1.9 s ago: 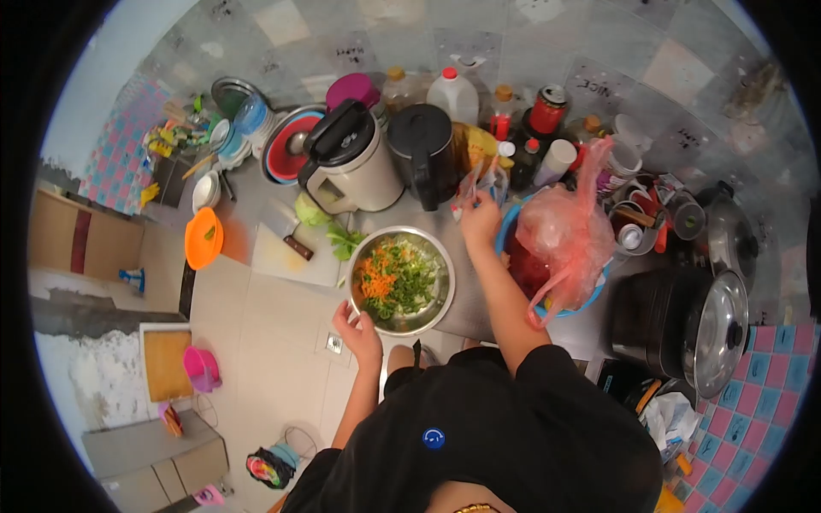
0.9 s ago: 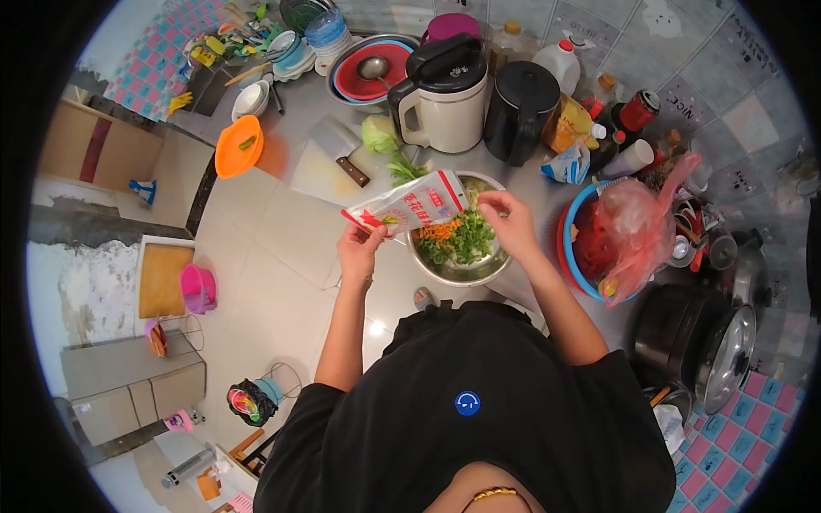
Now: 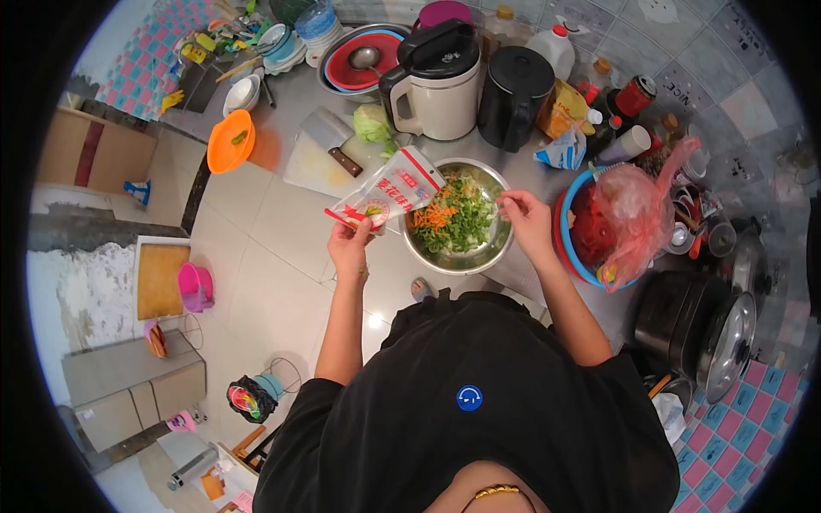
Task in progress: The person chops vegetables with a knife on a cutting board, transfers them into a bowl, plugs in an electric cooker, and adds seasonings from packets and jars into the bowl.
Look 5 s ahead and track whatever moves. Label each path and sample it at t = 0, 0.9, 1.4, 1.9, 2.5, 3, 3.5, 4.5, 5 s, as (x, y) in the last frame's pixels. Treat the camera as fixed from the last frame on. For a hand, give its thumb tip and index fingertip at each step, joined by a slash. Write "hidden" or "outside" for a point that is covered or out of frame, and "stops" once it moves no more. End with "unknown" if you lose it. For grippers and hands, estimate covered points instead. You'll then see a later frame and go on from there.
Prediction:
red and white seasoning packet: (389, 191) (395, 193) (391, 186) (449, 130) (476, 140) stops
blue and white salt bag: (562, 151) (562, 151) (562, 151) (562, 151) (557, 148) (544, 167) (442, 210) (419, 205) (393, 204)
small pink-handled spoon: hidden hidden hidden hidden hidden (559, 124) (531, 146) (452, 209) (464, 196)
left hand: (365, 218)/(361, 214) (372, 213)/(367, 209) (373, 209)/(371, 204) (457, 155)/(462, 154) (467, 163)/(459, 153) (505, 221)/(489, 180) (450, 231)/(443, 186) (424, 219)/(399, 177) (396, 217)/(366, 187)
right hand: (506, 200)/(502, 195) (505, 194)/(501, 190) (499, 192)/(498, 185) (479, 120)/(481, 114) (573, 156)/(593, 138) (567, 171)/(580, 144) (442, 229)/(433, 192) (449, 202)/(453, 209) (513, 179)/(510, 191)

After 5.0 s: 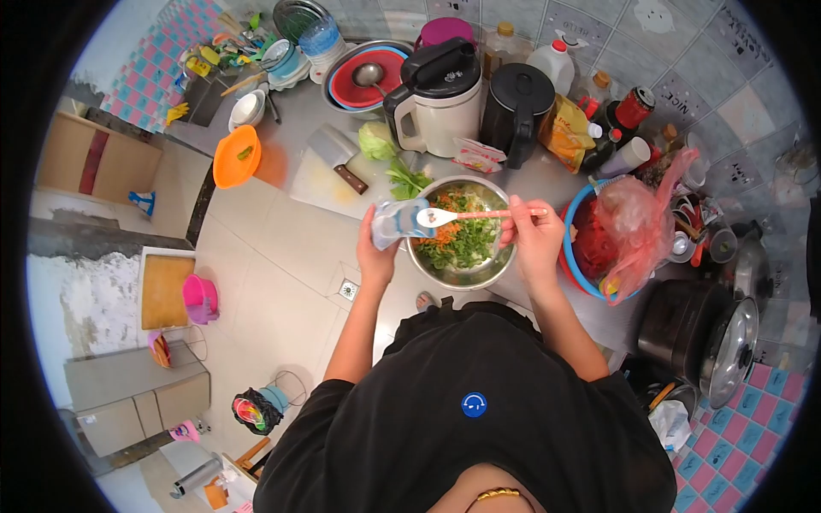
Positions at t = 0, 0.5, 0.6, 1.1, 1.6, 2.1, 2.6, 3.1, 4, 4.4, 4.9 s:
blue and white salt bag: (399, 222) (362, 237) (363, 238) (374, 233) (441, 227) (530, 184) (547, 173) stops
clear jar of brown spice: (693, 154) (693, 154) (693, 154) (693, 154) (693, 154) (693, 154) (693, 154) (695, 153) (594, 193) (440, 266) (431, 263)
silver jar lid: (699, 150) (699, 150) (699, 150) (699, 150) (699, 150) (699, 150) (699, 150) (700, 147) (627, 194) (466, 265) (454, 262)
left hand: (403, 235)/(373, 206) (367, 254)/(336, 233) (369, 254)/(337, 233) (380, 249)/(350, 227) (447, 250)/(434, 218) (505, 230)/(487, 189) (523, 220)/(517, 187) (698, 210)/(712, 198) (592, 226)/(610, 161) (444, 293)/(433, 237) (431, 292)/(429, 237)
right hand: (516, 199)/(513, 210) (512, 202)/(512, 209) (514, 201)/(514, 208) (525, 201)/(525, 208) (482, 245)/(503, 205) (557, 192)/(562, 184) (633, 234)/(632, 205) (693, 146)/(707, 143) (621, 217)/(629, 164) (465, 297)/(448, 237) (461, 281)/(445, 242)

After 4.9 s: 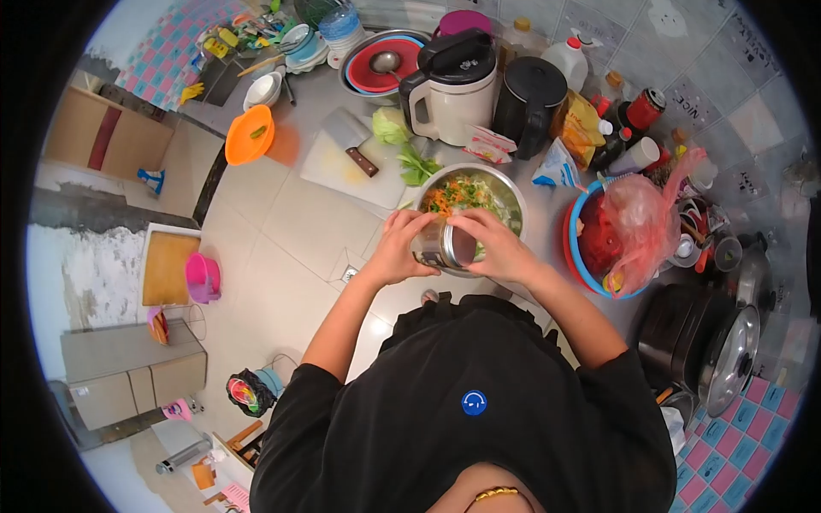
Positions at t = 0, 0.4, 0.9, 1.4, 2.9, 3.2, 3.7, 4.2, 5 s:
clear jar of brown spice: (436, 244) (434, 227) (432, 212) (432, 212) (446, 213) (447, 214) (440, 221) (434, 225) (433, 219)
silver jar lid: (459, 242) (504, 226) (517, 214) (515, 215) (473, 209) (473, 210) (465, 217) stops
left hand: (434, 273)/(436, 217) (423, 256)/(430, 201) (424, 239)/(422, 187) (427, 240)/(422, 186) (451, 248)/(440, 187) (451, 248)/(446, 185) (441, 256)/(442, 189) (435, 262)/(442, 193) (407, 197)/(430, 188)
right hand: (465, 262)/(451, 221) (501, 247)/(503, 200) (500, 236)/(521, 187) (498, 236)/(521, 185) (478, 239)/(473, 173) (481, 243)/(458, 180) (475, 240)/(444, 197) (470, 242)/(436, 208) (463, 252)/(445, 184)

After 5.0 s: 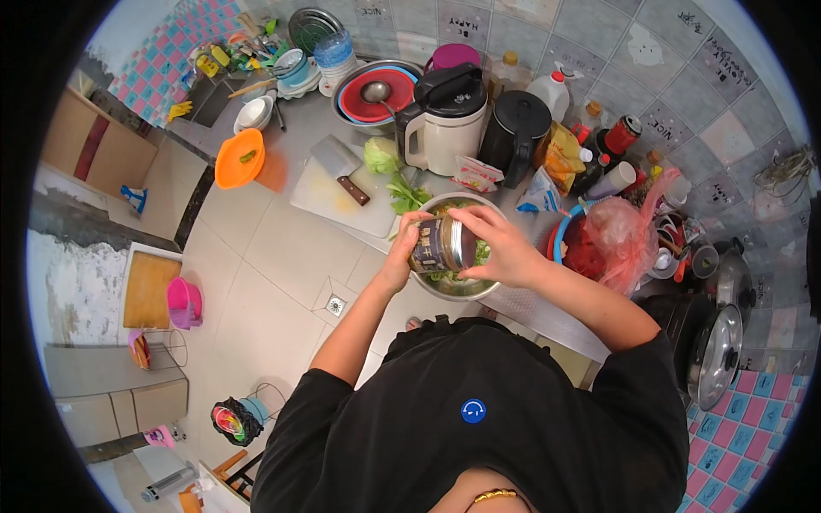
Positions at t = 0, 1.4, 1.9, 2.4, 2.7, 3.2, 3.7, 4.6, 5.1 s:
clear jar of brown spice: (435, 245) (426, 262) (438, 242) (447, 238) (491, 230) (514, 220) (525, 227) (716, 188) (673, 171)
silver jar lid: (463, 244) (452, 259) (465, 238) (470, 233) (521, 223) (526, 200) (525, 214) (721, 180) (677, 165)
left hand: (411, 224)/(430, 216) (413, 226)/(437, 235) (406, 219)/(428, 218) (412, 223)/(434, 217) (460, 218)/(470, 206) (486, 200)/(526, 216) (510, 202)/(512, 212) (673, 198)/(673, 171) (656, 185)/(658, 166)
right hand: (465, 275)/(451, 212) (461, 278)/(432, 267) (450, 237)/(461, 220) (460, 259)/(464, 208) (509, 239)/(512, 212) (552, 196)/(524, 202) (548, 216)/(546, 193) (728, 191)/(723, 193) (686, 179)/(677, 188)

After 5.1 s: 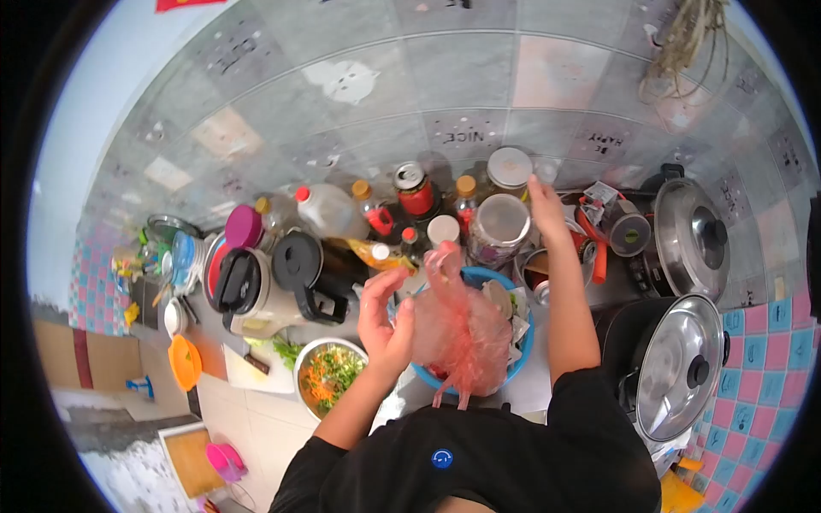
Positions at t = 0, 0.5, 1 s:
left hand: (410, 300)/(398, 275) (344, 396)/(332, 384) (324, 451)/(316, 442)
right hand: (529, 177)/(530, 189) (352, 404)/(343, 399) (377, 393)/(383, 382)

